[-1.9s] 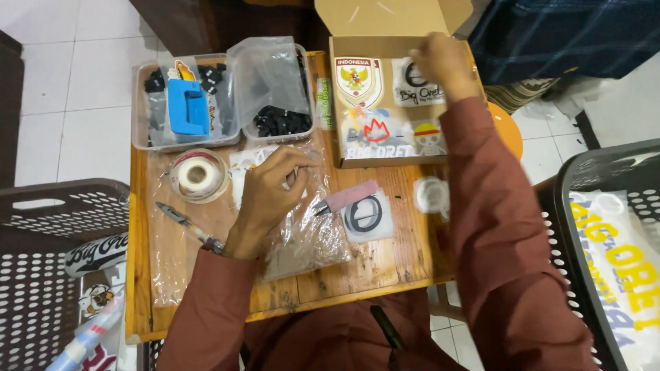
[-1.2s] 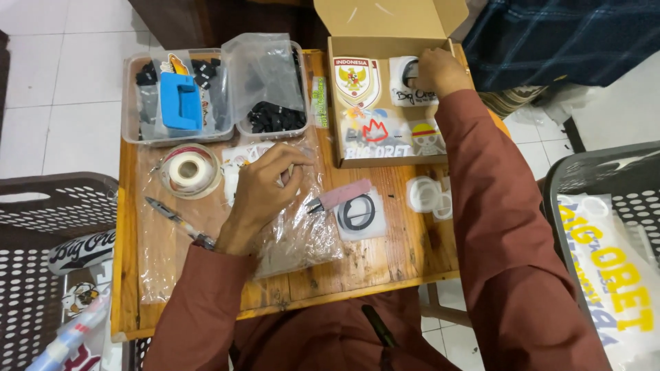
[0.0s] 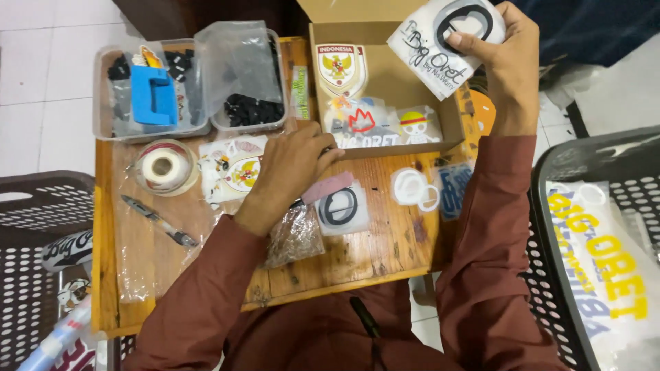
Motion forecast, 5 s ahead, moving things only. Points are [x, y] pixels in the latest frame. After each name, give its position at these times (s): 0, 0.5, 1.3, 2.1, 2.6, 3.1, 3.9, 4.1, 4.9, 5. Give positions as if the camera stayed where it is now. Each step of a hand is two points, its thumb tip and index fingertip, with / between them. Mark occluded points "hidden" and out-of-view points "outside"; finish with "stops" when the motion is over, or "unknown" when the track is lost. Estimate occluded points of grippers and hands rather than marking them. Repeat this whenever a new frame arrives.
Big Oret script and ring logo sticker bunch: [447, 43] [427, 74] [399, 94] [393, 99] [376, 105] [303, 170] stops
pink-handled thread snips: [328, 187] [328, 187] [309, 218] [244, 252] stops
clear plastic sheet: [227, 214] [222, 227] [174, 274] [148, 281] [128, 296] stops
Indonesia crest sticker bunch: [242, 171] [242, 171] [242, 171] [242, 171] [240, 183] [206, 184] [299, 139] [298, 147] [299, 190] [274, 208]
stack of white stickers: hidden hidden hidden hidden hidden hidden [246, 179] [235, 169] [194, 153] [189, 153]
left hand: [339, 152]/[327, 148] [336, 160]/[322, 154] [300, 231]/[300, 214] [200, 186]/[187, 167] [210, 177]/[219, 161] [228, 181]/[225, 177] [252, 196]/[248, 163] [228, 172]/[226, 154] [181, 154]/[160, 126] [170, 155]/[140, 141]
right hand: [454, 40]/[477, 23] [435, 70]/[455, 57] [407, 90]/[423, 75] [406, 96]/[424, 80] [394, 102]/[410, 68] [260, 199]/[232, 161] [311, 129]/[314, 122] [312, 128]/[316, 119] [304, 161]/[295, 153] [282, 184]/[274, 176]

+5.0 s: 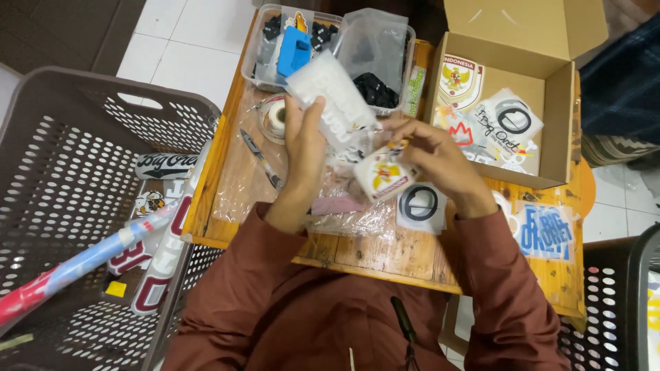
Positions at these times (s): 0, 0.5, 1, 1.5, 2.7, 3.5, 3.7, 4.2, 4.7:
Indonesia crest sticker bunch: [386, 173] [420, 131] [441, 123] [444, 125] [440, 133] [435, 128] [403, 139] [387, 138] [347, 140]
stack of white stickers: [331, 101] [388, 94] [408, 94] [411, 97] [404, 112] hidden hidden hidden hidden
stack of white stickers with black print: [349, 155] [349, 155] [349, 155] [349, 155] [349, 150] [363, 119] [368, 116] [363, 130] [320, 138]
left hand: [323, 95]/[292, 78] [299, 143]/[287, 104] [297, 141]/[278, 100] [323, 148]/[327, 129] [342, 174]/[350, 137] [349, 112]/[352, 103] [358, 122]/[355, 112] [355, 153]/[349, 120] [291, 121]/[291, 114]
right hand: [398, 155]/[392, 146] [434, 115]/[442, 105] [460, 105]/[467, 96] [458, 107]/[465, 94] [456, 115]/[459, 103] [466, 111]/[465, 100] [426, 119]/[427, 109] [396, 117]/[393, 104] [352, 131]/[340, 116]

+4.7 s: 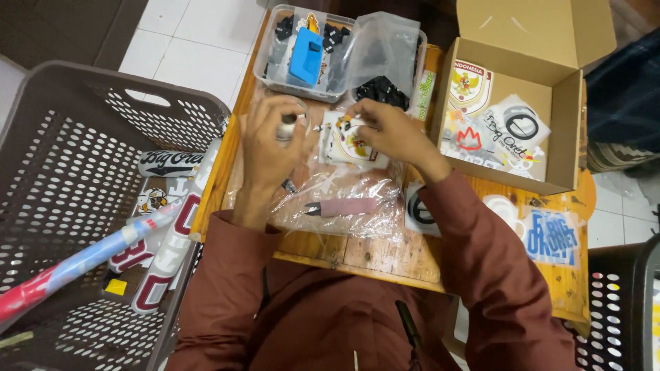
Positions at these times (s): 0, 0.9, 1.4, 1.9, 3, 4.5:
Big Oret script and ring logo sticker bunch: [515, 131] [515, 131] [532, 125] [523, 127] stops
Indonesia crest sticker bunch: [356, 142] [393, 131] stops
stack of black ring logo stickers: [421, 210] [421, 210] [421, 210] [421, 210] [445, 214] [440, 197]
left hand: [302, 122]/[303, 115] [350, 166]/[350, 152] [348, 160]/[347, 153] [431, 232]/[437, 184] [429, 223]/[443, 200] [434, 203]/[438, 190]
right hand: [361, 133]/[350, 118] [530, 131]/[547, 100] [527, 141]/[542, 118] [529, 140]/[543, 95] [442, 228]/[452, 215] [452, 208]/[456, 205]

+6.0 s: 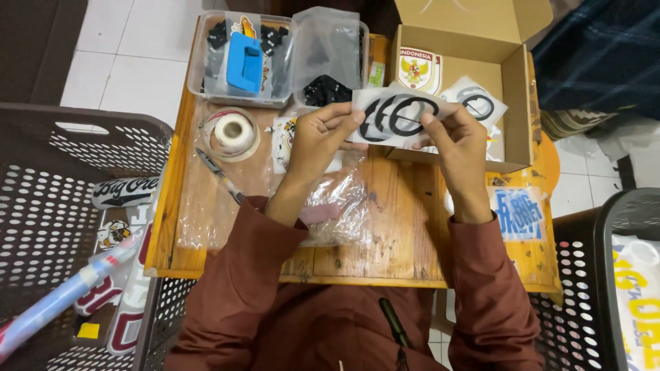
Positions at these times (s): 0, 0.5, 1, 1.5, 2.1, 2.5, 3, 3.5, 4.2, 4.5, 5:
stack of black ring logo stickers: [400, 116] [398, 122] [444, 114] [409, 127] [419, 188] [422, 186] [422, 189] [422, 191] [414, 156] [386, 117] [381, 130]
left hand: [360, 116]/[362, 108] [363, 120]/[358, 111] [348, 109]/[356, 104] [381, 132]/[382, 117] [399, 190]/[422, 160] [428, 195]/[432, 178] [418, 191]/[424, 175] [419, 191]/[424, 172] [406, 159]/[411, 146] [380, 120]/[377, 104] [381, 119]/[383, 116]
right hand: [426, 115]/[424, 113] [415, 123]/[415, 119] [462, 107]/[465, 107] [421, 123]/[424, 114] [420, 198]/[424, 187] [416, 200]/[426, 183] [418, 202]/[427, 186] [423, 201]/[431, 187] [428, 166]/[434, 138] [396, 133]/[400, 125] [395, 142]/[396, 134]

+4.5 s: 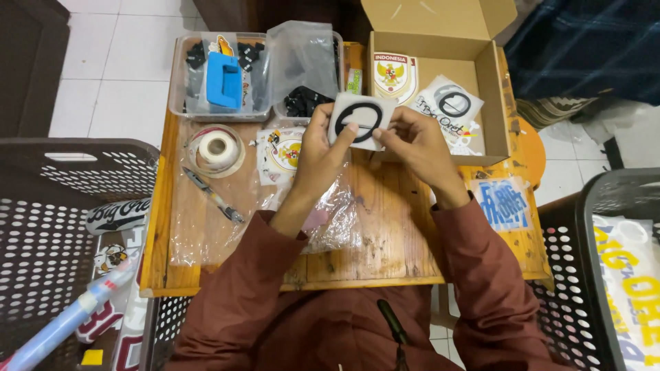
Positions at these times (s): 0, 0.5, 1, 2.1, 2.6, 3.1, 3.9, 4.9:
stack of black ring logo stickers: [360, 122] [358, 134] [361, 133] [361, 144] [358, 147] [349, 155] [329, 168] [360, 165]
left hand: [354, 125]/[350, 110] [356, 124]/[358, 121] [365, 134]/[360, 129] [364, 138]/[362, 126] [361, 136]/[358, 134] [349, 147]/[341, 146] [328, 161]/[322, 149] [35, 235]/[44, 248]
right hand: [372, 136]/[375, 128] [373, 145]/[372, 137] [381, 131]/[378, 122] [386, 136]/[386, 135] [378, 136]/[378, 138] [369, 144]/[369, 142] [353, 156]/[354, 154] [376, 148]/[374, 140]

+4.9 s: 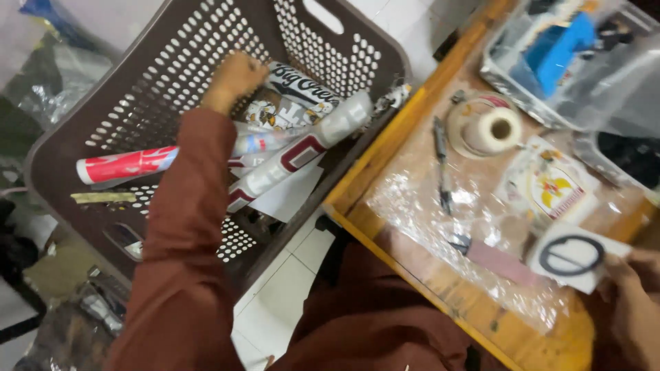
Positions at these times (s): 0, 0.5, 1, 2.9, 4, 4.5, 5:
stack of black ring logo stickers: [572, 257] [591, 263] [607, 268] [550, 247] [548, 252] [547, 245] [552, 246]
cartoon-printed sticker scrap: [267, 113] [299, 118] [298, 93] [181, 180] [313, 141] [297, 201] [325, 239]
left hand: [266, 71]/[262, 85] [275, 120]/[273, 114] [280, 93]/[278, 89] outside/[446, 23] [331, 167]/[351, 138] [326, 257]/[339, 242] [383, 335]/[390, 326]

